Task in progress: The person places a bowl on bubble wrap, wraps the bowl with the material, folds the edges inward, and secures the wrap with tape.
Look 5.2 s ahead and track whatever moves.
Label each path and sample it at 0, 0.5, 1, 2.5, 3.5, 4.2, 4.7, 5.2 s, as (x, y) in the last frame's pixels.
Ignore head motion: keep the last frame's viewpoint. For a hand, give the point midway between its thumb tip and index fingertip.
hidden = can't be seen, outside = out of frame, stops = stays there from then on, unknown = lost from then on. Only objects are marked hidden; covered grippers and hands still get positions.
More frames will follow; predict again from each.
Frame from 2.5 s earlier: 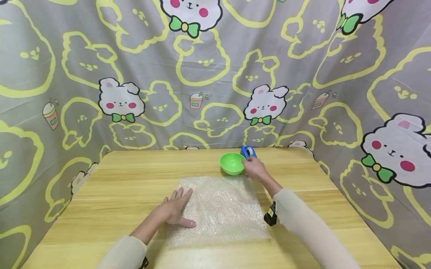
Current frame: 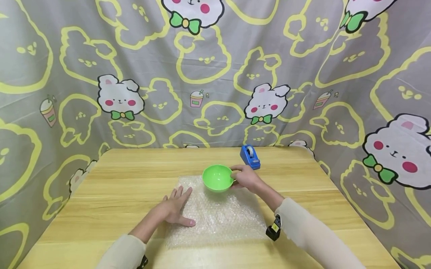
green plastic bowl: (218, 179) (217, 190) stops
right hand: (231, 174) (227, 182) (228, 185) (220, 191) stops

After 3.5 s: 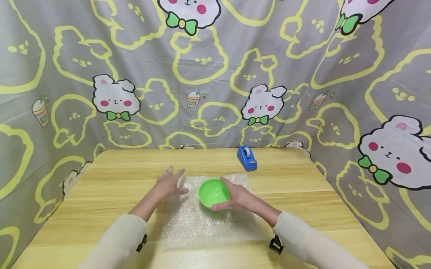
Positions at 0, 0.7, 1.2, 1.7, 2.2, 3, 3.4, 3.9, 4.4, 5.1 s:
left hand: (185, 182) (182, 182) (190, 177) (200, 174) (204, 185) (205, 189) (209, 191) (210, 196) stops

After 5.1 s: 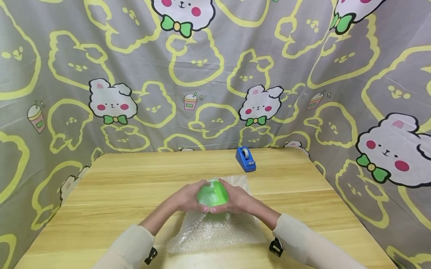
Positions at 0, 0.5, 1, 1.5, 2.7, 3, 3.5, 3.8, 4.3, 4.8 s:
right hand: (215, 195) (219, 185) (246, 178) (236, 180) (220, 186) (220, 186) (218, 185) (223, 184) (220, 191) (219, 191)

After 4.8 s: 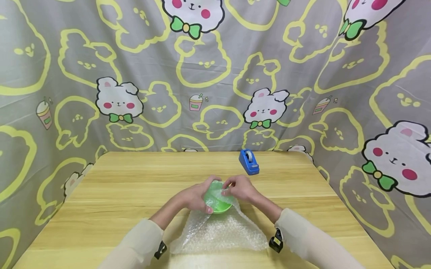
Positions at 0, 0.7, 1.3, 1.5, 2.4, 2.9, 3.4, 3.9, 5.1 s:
clear bubble wrap sheet: (219, 218) (217, 218) (217, 218) (217, 218) (216, 218) (212, 215) stops
right hand: (223, 193) (225, 186) (224, 187) (227, 184) (237, 204) (237, 206) (234, 191) (228, 187) (228, 187)

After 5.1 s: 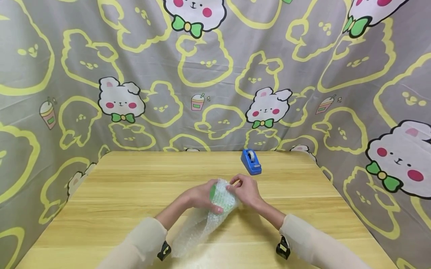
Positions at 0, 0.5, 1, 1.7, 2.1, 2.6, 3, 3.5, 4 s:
clear bubble wrap sheet: (211, 213) (210, 214) (210, 213) (209, 212) (208, 209) (208, 208) (207, 207) stops
left hand: (221, 196) (220, 195) (221, 197) (220, 195) (219, 193) (219, 191) (210, 186) (192, 206) (195, 204)
right hand: (229, 188) (228, 187) (228, 187) (223, 195) stops

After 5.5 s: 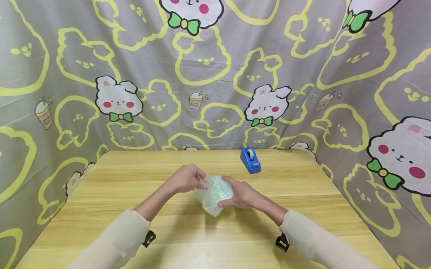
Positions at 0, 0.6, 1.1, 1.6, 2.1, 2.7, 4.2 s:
left hand: (206, 188) (216, 183) (215, 184) (215, 183) (215, 182) (215, 178) (220, 194)

